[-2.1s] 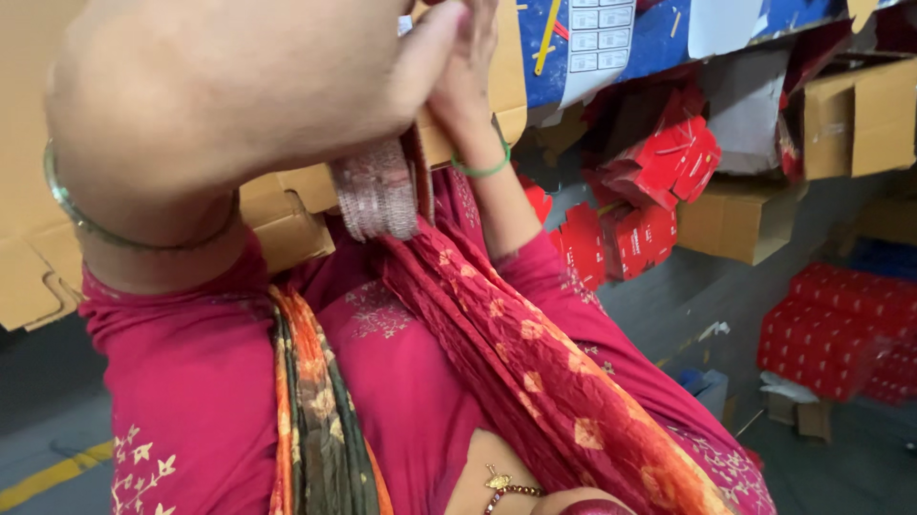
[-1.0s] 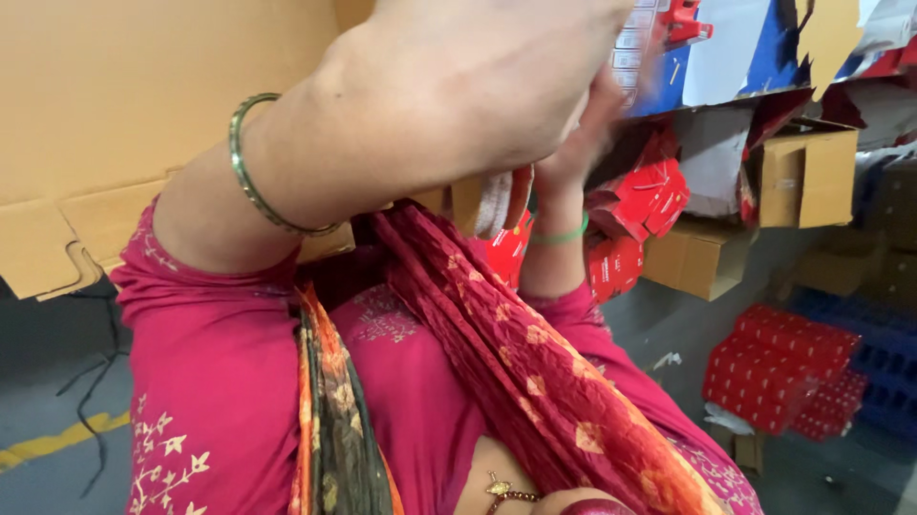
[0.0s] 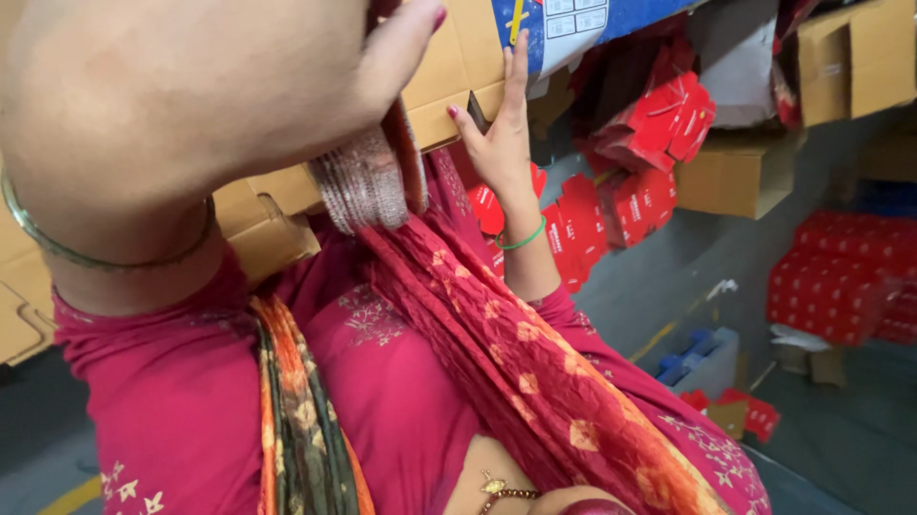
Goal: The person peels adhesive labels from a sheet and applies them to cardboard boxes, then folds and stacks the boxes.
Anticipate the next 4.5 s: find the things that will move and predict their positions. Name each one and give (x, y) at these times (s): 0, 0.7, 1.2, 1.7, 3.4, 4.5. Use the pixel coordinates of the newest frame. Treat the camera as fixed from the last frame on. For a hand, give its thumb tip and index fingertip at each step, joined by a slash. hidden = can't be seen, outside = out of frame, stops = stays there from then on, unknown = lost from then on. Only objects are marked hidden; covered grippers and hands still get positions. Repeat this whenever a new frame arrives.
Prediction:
bundle of flat red box blanks: (365, 172) (369, 198) (361, 184) (344, 159) outside outside
white label sheet: (573, 21) (573, 21) (573, 21) (573, 21) (573, 21) (626, 66)
left hand: (369, 17)/(325, 16) (385, 26)/(359, 15) (392, 13)/(372, 31) outside/(339, 2) unknown
right hand: (452, 107)/(526, 38) (402, 61)/(400, 22) (376, 52)/outside (455, 103)/(500, 62) (602, 102)/(573, 94) (680, 21)/(707, 19)

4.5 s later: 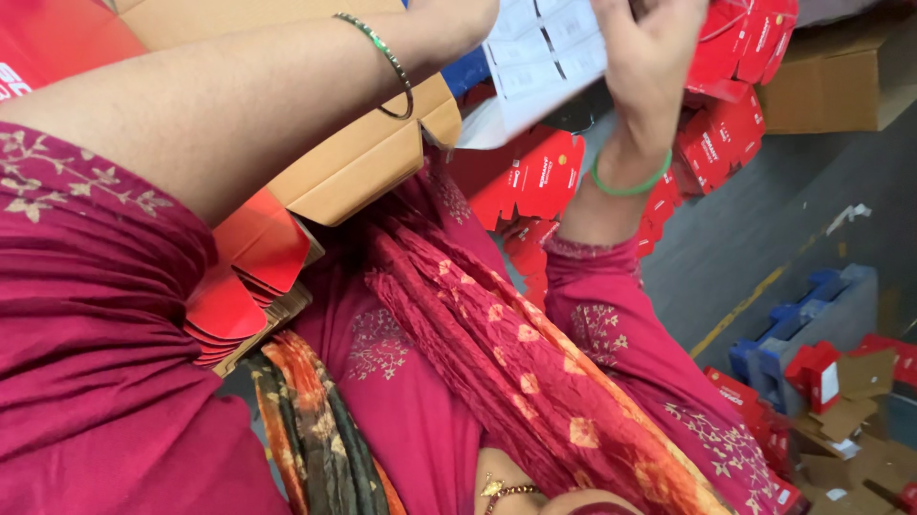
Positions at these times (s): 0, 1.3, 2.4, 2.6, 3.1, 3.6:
white label sheet: (542, 60) (533, 80) (527, 66) (540, 56) (558, 52) (557, 42)
left hand: outside/(487, 19) (515, 44)/(507, 59) (520, 22)/(527, 34) (521, 23)/(526, 20) (554, 34)/(546, 20) (546, 35)/(543, 14)
right hand: outside (602, 57)/(613, 56) (549, 42)/(575, 22) (555, 59)/(568, 50) (580, 61)/(667, 28) (613, 29)/(757, 27)

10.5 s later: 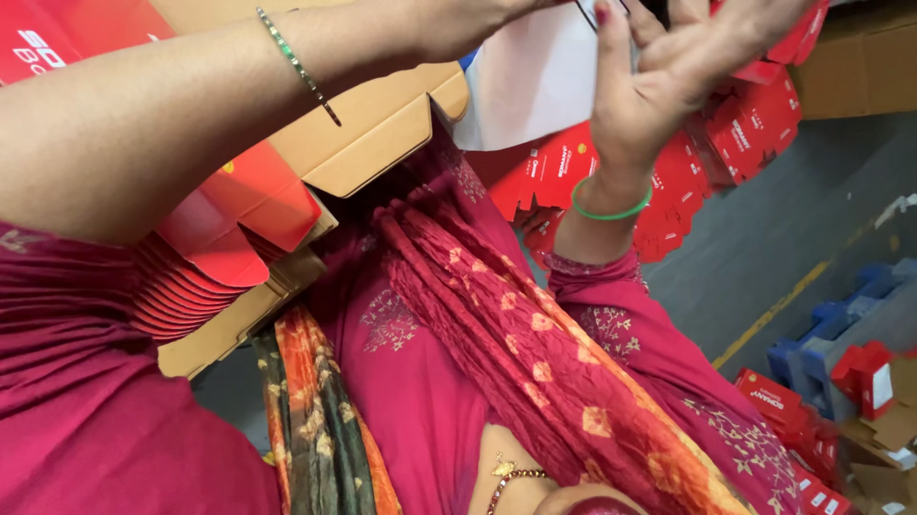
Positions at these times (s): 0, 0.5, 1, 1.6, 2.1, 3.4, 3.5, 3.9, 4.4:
bundle of flat red box blanks: (158, 150) (158, 150) (137, 228) (203, 183) (224, 179) (264, 196) stops
small white barcode label: hidden (743, 150) (583, 103) (293, 92) (266, 74) hidden hidden hidden hidden
right hand: (609, 28)/(772, 2) (775, 164)/(916, 185) (634, 105)/(795, 101) (348, 42)/(308, 13) (406, 26)/outside (474, 96)/(535, 29) (470, 93)/(529, 32) (450, 106)/(500, 43) (430, 119)/(470, 47)

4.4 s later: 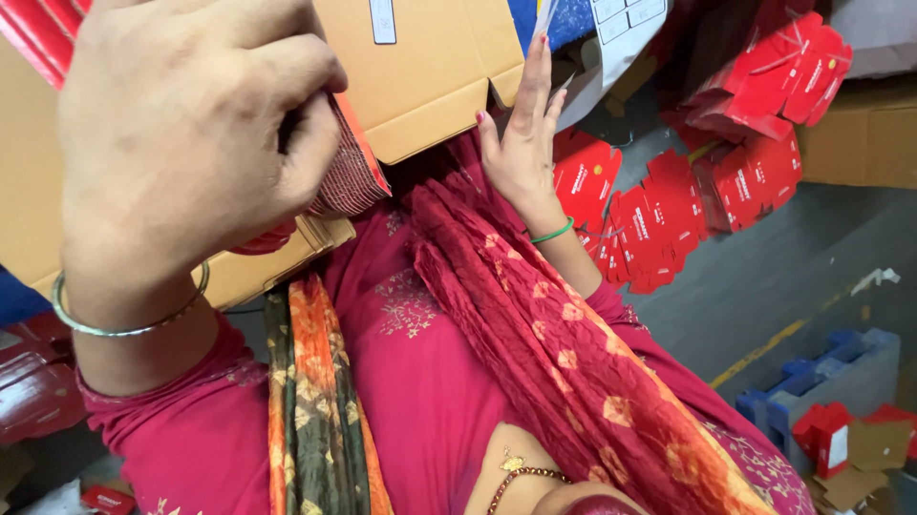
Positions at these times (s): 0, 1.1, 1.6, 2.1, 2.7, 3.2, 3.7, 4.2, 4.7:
bundle of flat red box blanks: (330, 150) (328, 139) (333, 144) (332, 144) (337, 146) (338, 140) (336, 132) (306, 100) (297, 92)
small white barcode label: hidden hidden hidden hidden hidden hidden (577, 40) (560, 50) (560, 40)
left hand: (292, 104)/(306, 90) (312, 82)/(332, 71) (309, 97)/(335, 81) (312, 93)/(328, 79) (310, 81)/(315, 70) (312, 82)/(309, 72) (341, 74)/(339, 67) (333, 91)/(328, 85) (330, 88)/(324, 88)
right hand: (483, 112)/(542, 44) (554, 43)/outside (514, 94)/(601, 36) (487, 107)/(578, 50) (537, 96)/(626, 46) (497, 102)/(575, 58) (531, 72)/(641, 29) (525, 84)/(637, 29) (527, 75)/(638, 15)

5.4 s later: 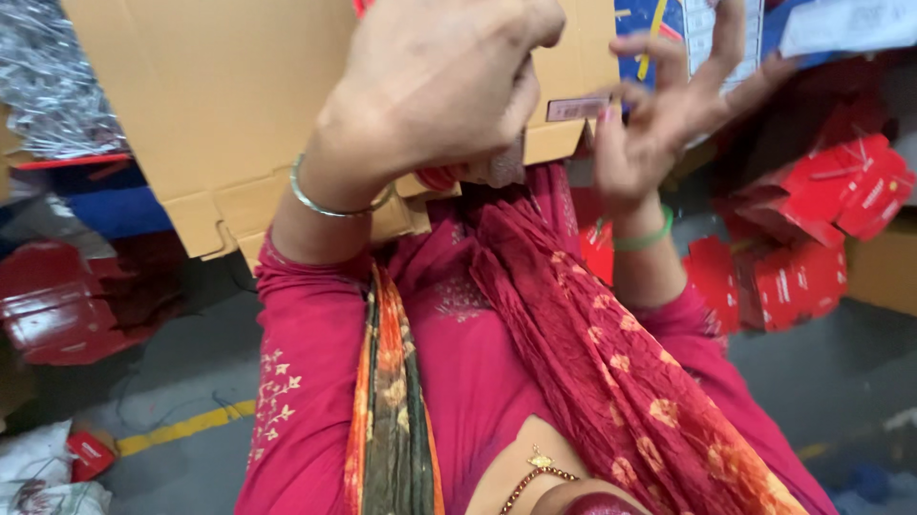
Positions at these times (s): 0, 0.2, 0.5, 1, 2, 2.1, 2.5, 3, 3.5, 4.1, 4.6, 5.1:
bundle of flat red box blanks: (458, 107) (448, 96) (432, 71) (429, 22) (443, 3) (436, 4) (457, 31) outside outside (451, 16) (474, 16) outside
small white barcode label: (577, 107) hidden hidden hidden outside outside hidden hidden hidden hidden hidden hidden
small white barcode label: hidden hidden hidden hidden (768, 15) outside (651, 23) (551, 23) outside hidden hidden hidden
small white barcode label: (848, 26) hidden hidden hidden (821, 53) (844, 75) (699, 25) (669, 46) (649, 61) (725, 42) hidden hidden
flat brown box blank: hidden (561, 64) (561, 64) (561, 64) (588, 57) (591, 51) hidden hidden hidden hidden hidden hidden
left hand: (523, 68)/(530, 47) (510, 68)/(514, 58) (503, 82)/(499, 76) (511, 71)/(510, 64) (524, 71)/(523, 64) (524, 74)/(525, 63) (550, 88)/(545, 67) (547, 94)/(538, 83) (531, 86)/(518, 77) (545, 86)/(520, 73) (569, 95)/(546, 79) (563, 93)/(557, 76)
right hand: (600, 104)/(763, 54) (563, 38)/(559, 3) (500, 65)/outside unknown

